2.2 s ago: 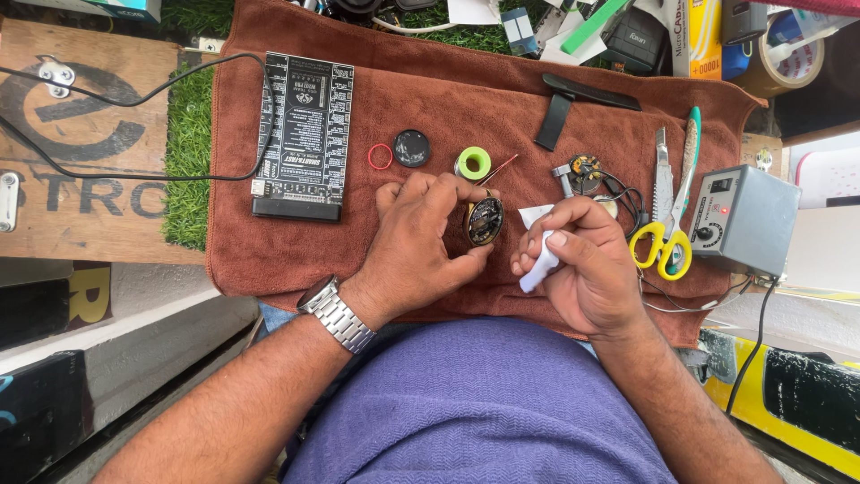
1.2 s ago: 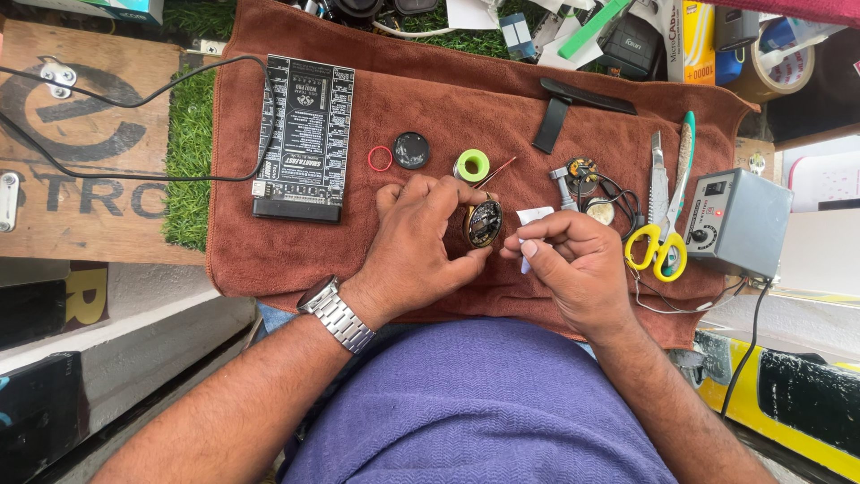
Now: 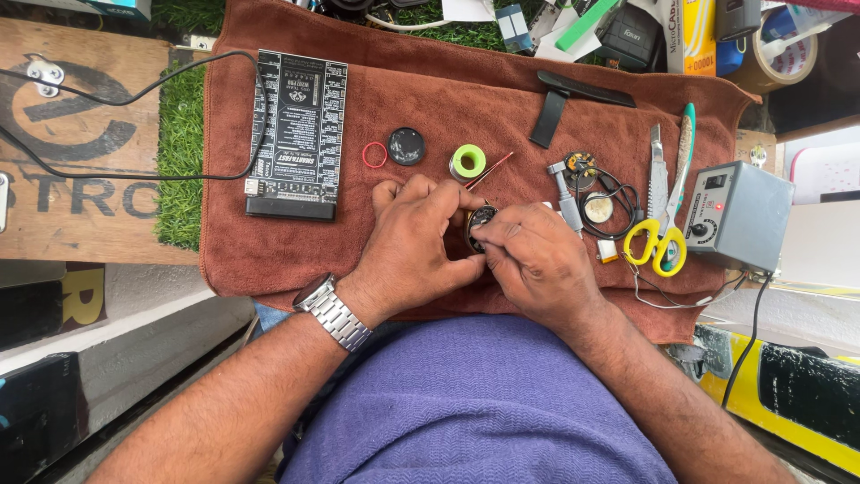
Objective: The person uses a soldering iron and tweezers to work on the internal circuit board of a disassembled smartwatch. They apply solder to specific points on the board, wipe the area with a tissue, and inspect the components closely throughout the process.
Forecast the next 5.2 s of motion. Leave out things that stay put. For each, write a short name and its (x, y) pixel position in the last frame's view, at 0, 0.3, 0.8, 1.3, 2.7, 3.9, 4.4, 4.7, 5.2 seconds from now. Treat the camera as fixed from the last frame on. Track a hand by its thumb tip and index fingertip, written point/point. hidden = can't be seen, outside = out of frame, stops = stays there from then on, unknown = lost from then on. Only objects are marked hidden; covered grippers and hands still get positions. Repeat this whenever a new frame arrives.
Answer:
open round smartwatch body: (478, 226) (479, 228) (477, 223) (477, 221) (489, 223) (491, 225) (497, 227) (471, 235) (471, 235)
white tissue: (493, 227) (485, 224) hidden hidden (495, 222) (541, 242) (545, 234) stops
left hand: (480, 261)/(478, 208) (484, 260)/(476, 207) (480, 262)/(476, 206) (480, 260)/(475, 206) (489, 258)/(495, 198) (487, 260)/(493, 201) (499, 257)/(495, 198) (466, 201)/(455, 147) unknown
right hand: (487, 242)/(481, 231) (492, 233)/(500, 224) (485, 243)/(481, 231) (486, 242)/(482, 232) (495, 230)/(496, 219) (520, 233)/(513, 220) (650, 145)/(667, 107) (595, 194)/(614, 158) (549, 193)/(568, 157)

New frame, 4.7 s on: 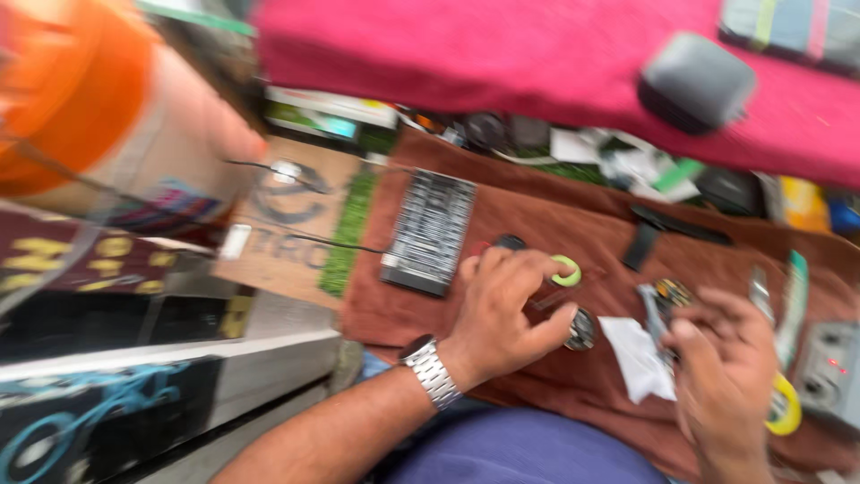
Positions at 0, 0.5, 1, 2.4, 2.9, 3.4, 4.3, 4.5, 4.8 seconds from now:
blue-handled soldering iron: hidden outside (710, 277) (699, 380) (693, 392) (669, 400) (679, 385) (679, 391) (671, 400)
left hand: (564, 307)/(562, 266) outside (689, 419)/(742, 373) (572, 381)/(561, 314) (576, 356)/(568, 314) (575, 357)/(567, 305) (574, 358)/(568, 307) (576, 358)/(569, 308) (578, 358)/(572, 321)
right hand: (685, 329)/(705, 301) (639, 320)/(660, 292) (654, 365)/(701, 312) (698, 381)/(700, 368) (677, 396)/(690, 389) (648, 392)/(667, 391) (665, 381)/(679, 377) (657, 380)/(672, 382) (644, 382)/(662, 385)

